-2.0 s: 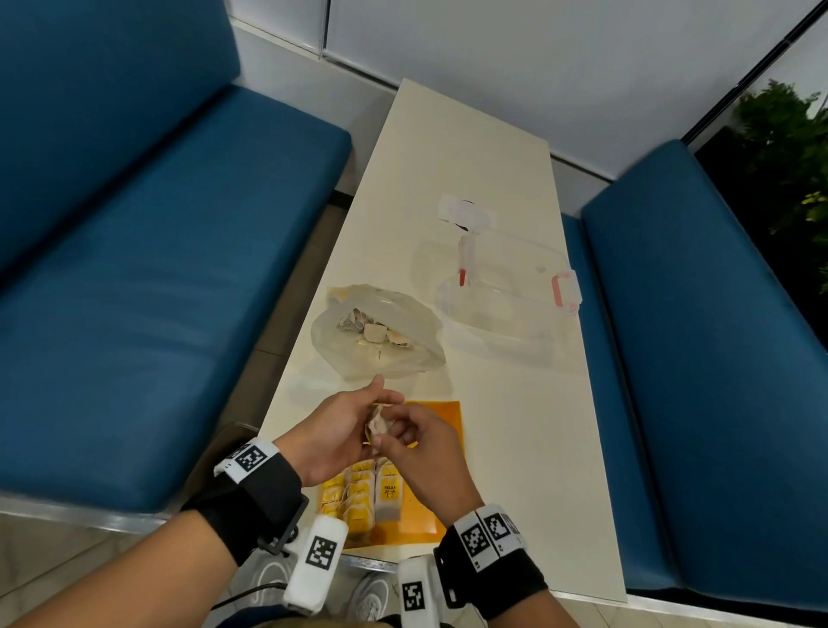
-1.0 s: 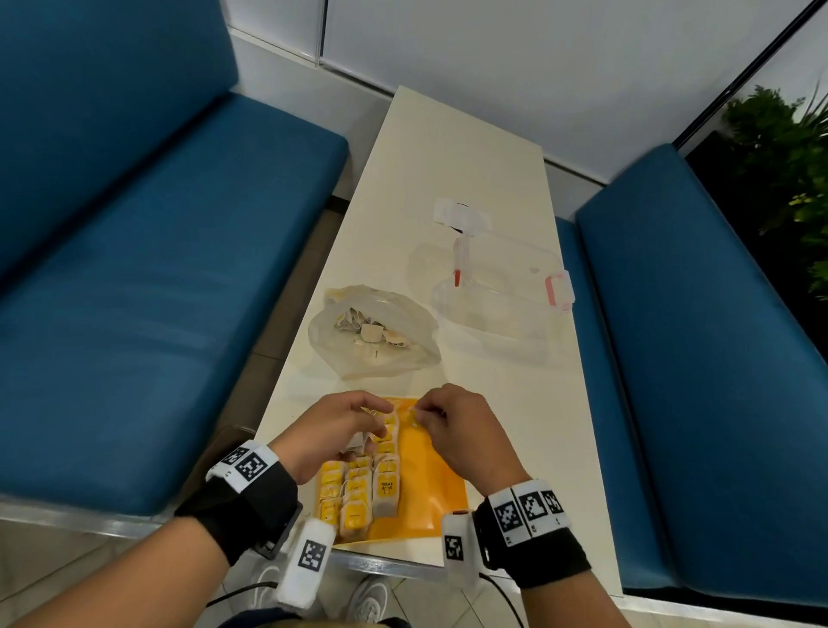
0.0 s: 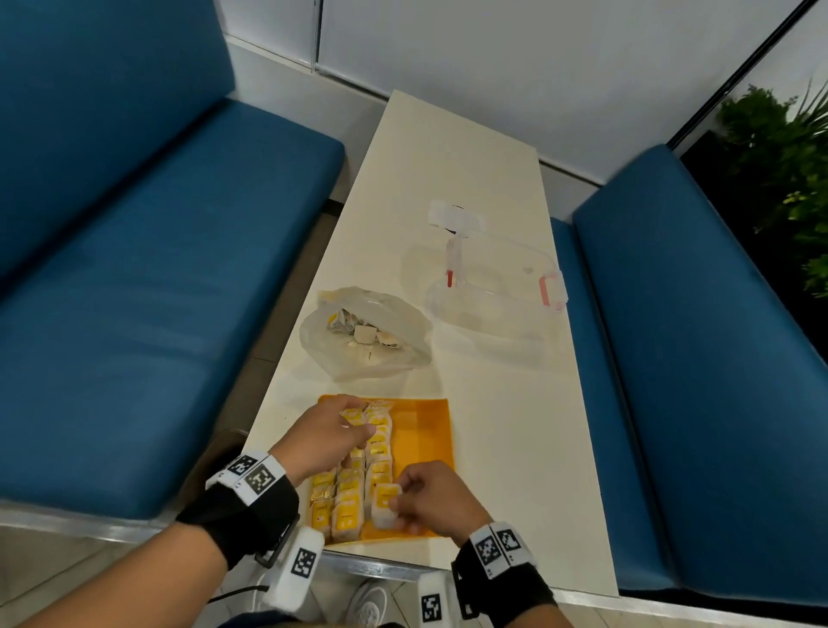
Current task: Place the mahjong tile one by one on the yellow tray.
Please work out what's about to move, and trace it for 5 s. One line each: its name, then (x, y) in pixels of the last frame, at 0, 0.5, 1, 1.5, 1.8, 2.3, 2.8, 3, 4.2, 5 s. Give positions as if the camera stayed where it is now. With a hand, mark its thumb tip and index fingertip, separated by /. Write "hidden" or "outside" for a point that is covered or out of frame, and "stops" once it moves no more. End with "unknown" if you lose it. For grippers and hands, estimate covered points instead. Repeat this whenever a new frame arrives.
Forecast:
yellow and white tile: hidden hidden hidden (361, 418) (368, 418) (382, 414) (387, 414) (388, 450) (373, 520) (373, 518)
yellow and white tile: hidden hidden hidden hidden hidden hidden hidden hidden (347, 432) (379, 410)
left hand: (375, 422)/(367, 404) (369, 418)/(360, 386) (354, 378)/(362, 389) (356, 373)/(380, 391) (371, 388)/(392, 393) (381, 419)/(383, 424) (377, 425)/(384, 418) (364, 418)/(369, 404) (353, 406)/(351, 388) (366, 408)/(381, 389)
right hand: (395, 506)/(399, 501) (385, 506)/(388, 499) (385, 499)/(388, 493) (383, 435)/(387, 429) (371, 417)/(373, 410) (398, 409)/(395, 412) (398, 410)/(399, 413) (396, 442)/(400, 444) (378, 517)/(385, 507) (377, 417)/(385, 414)

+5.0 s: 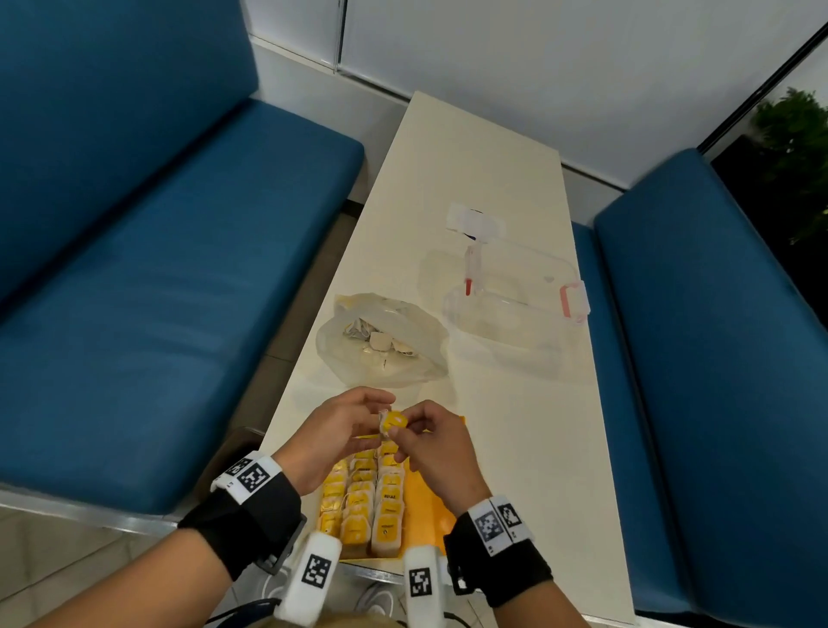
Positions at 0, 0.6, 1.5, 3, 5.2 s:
translucent plastic bag: (382, 341) (382, 341) (382, 341) (382, 341) (393, 323)
yellow and white tile: (393, 422) (400, 433) (401, 416) (415, 433) (415, 433)
left hand: (381, 420)/(396, 401) (398, 425)/(406, 419) (376, 408)/(383, 402) (355, 370)/(365, 369) (396, 348)/(393, 343)
right hand: (391, 429)/(399, 427) (409, 416)/(411, 419) (424, 417)/(420, 413) (423, 376)/(454, 369) (427, 347)/(426, 353)

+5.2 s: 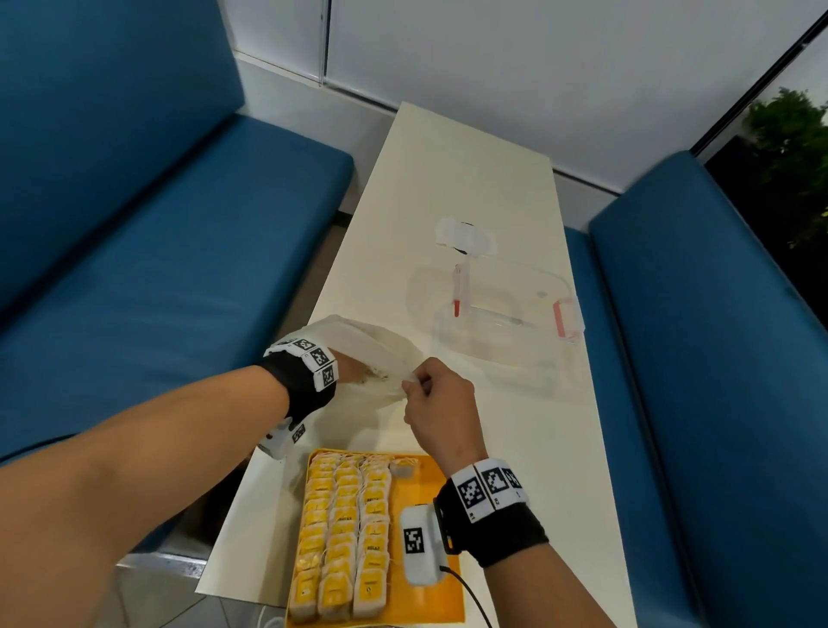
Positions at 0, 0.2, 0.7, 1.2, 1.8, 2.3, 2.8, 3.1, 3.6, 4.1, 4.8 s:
translucent plastic bag: (375, 354) (374, 353) (403, 345) (367, 392) stops
bunch of yellow and white tiles: hidden hidden (398, 354) (374, 427) (370, 479) (353, 498) (342, 491) (336, 489) (335, 491) (337, 494) (349, 489)
yellow and white tile: hidden hidden hidden hidden hidden (385, 491) (417, 478) (417, 498) (401, 480) (398, 474) hidden
left hand: (381, 378)/(378, 372) (380, 361)/(378, 357) (385, 358)/(391, 362) (390, 444)/(402, 415) (393, 497)/(396, 452) (381, 501)/(395, 470) (363, 484)/(371, 462) (358, 481)/(359, 457) (355, 486)/(359, 462) (358, 492)/(361, 464) (366, 471)/(376, 459)
right hand: (411, 380)/(409, 387) (418, 374)/(417, 382) (443, 355)/(443, 366) (444, 413)/(451, 389) (386, 445)/(380, 467) (383, 489)/(371, 479) (424, 475)/(432, 474) (437, 495)/(422, 492) (406, 489)/(407, 474) (413, 474)/(409, 483) (399, 481)/(395, 477)

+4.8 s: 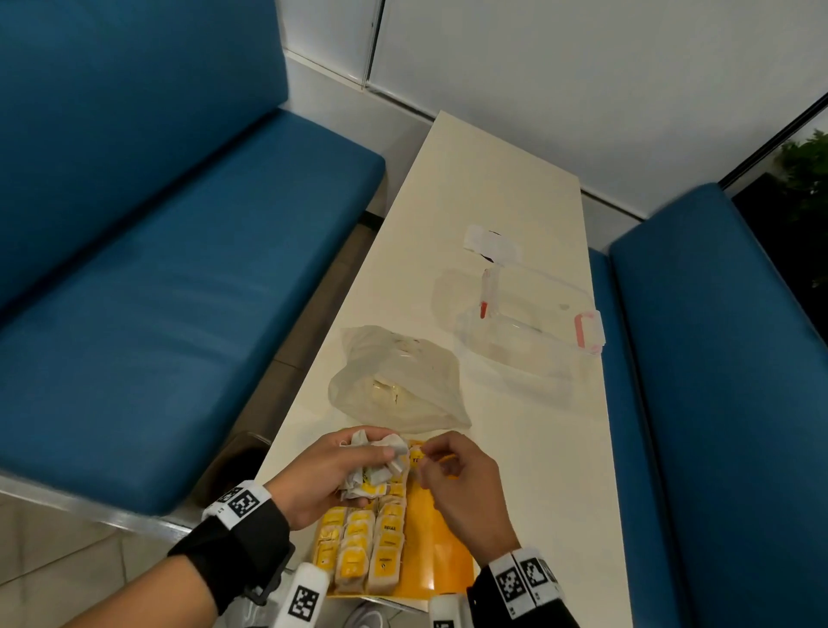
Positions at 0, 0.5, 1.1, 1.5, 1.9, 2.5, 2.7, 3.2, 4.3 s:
yellow and white tile: hidden (409, 457) (412, 447) (448, 441) (425, 480) (419, 466) (417, 466) hidden hidden
left hand: (394, 449)/(402, 441) (396, 429)/(411, 437) (393, 424)/(407, 433) (385, 425)/(399, 432) (381, 427)/(395, 434) (383, 429)/(395, 433) (383, 430)/(394, 437) (392, 425)/(407, 437) (400, 421)/(414, 427)
right hand: (422, 463)/(420, 458) (419, 454)/(418, 449) (417, 452)/(411, 441) (447, 443)/(444, 441) (427, 488)/(425, 476) (428, 476)/(429, 463) (431, 467)/(431, 462) (416, 455)/(417, 457) (399, 452)/(400, 448)

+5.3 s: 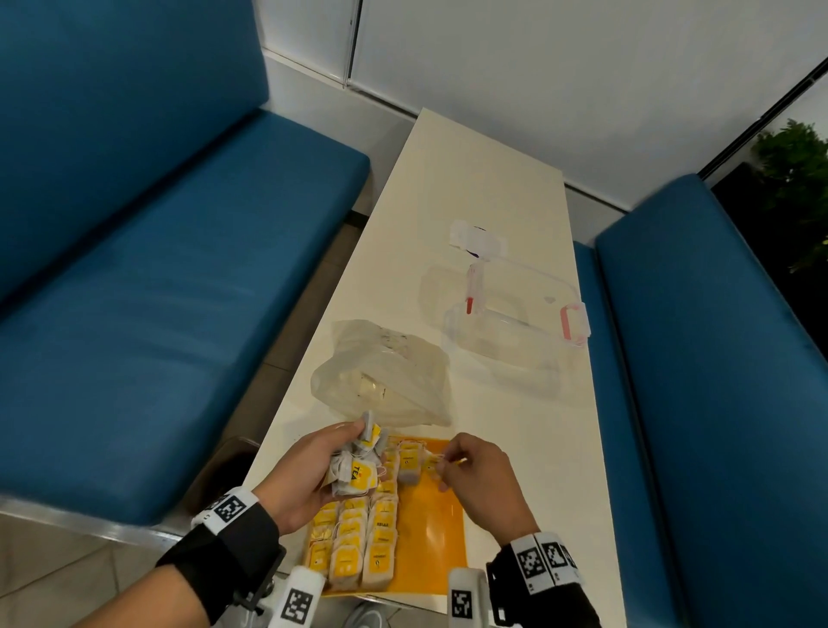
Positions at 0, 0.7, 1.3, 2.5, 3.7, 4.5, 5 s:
bunch of yellow and white tiles: (360, 461) (358, 464) (359, 465) (368, 472) (355, 472) (355, 472) (362, 481)
yellow and white tile: (436, 464) (410, 477) (407, 474) (407, 474) hidden hidden hidden
yellow and white tile: hidden hidden hidden (430, 471) (421, 475) (407, 476) (406, 486)
left hand: (366, 421)/(384, 434) (367, 424)/(385, 438) (365, 426)/(384, 436) (380, 449)/(396, 441) (380, 443)/(385, 442) (373, 433)/(384, 440) (379, 443)/(394, 436)
right hand: (443, 464)/(441, 465) (417, 472)/(420, 464) (425, 445)/(421, 448) (442, 456)/(435, 453) (436, 476)/(434, 474) (424, 477)/(419, 478) (408, 442)/(403, 439)

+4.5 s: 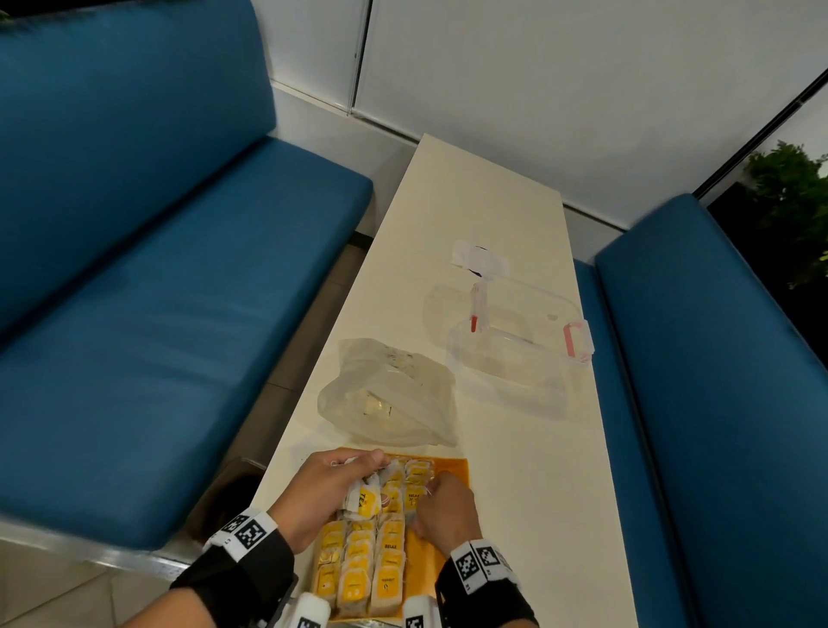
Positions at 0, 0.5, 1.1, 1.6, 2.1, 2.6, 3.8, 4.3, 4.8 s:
bunch of yellow and white tiles: (364, 492) (371, 501) (368, 500) (369, 498) (367, 500) (379, 501) (366, 489) (374, 469) (379, 465)
yellow and white tile: hidden hidden (398, 473) (411, 481) (415, 465) (413, 470) (416, 502) (416, 510) (416, 519)
left hand: (381, 452)/(392, 459) (387, 462)/(402, 455) (385, 476)/(388, 476) (392, 478)/(407, 471) (390, 480)/(407, 471) (405, 471)/(409, 476) (387, 463)/(384, 437) (379, 435)/(395, 436) (381, 438)/(401, 431)
right hand: (431, 496)/(427, 498) (416, 461)/(411, 458) (411, 479)/(409, 459) (402, 494)/(389, 464) (427, 464)/(417, 460) (411, 467)/(415, 468) (409, 501)/(416, 506) (395, 460)/(410, 471) (400, 466)/(408, 453)

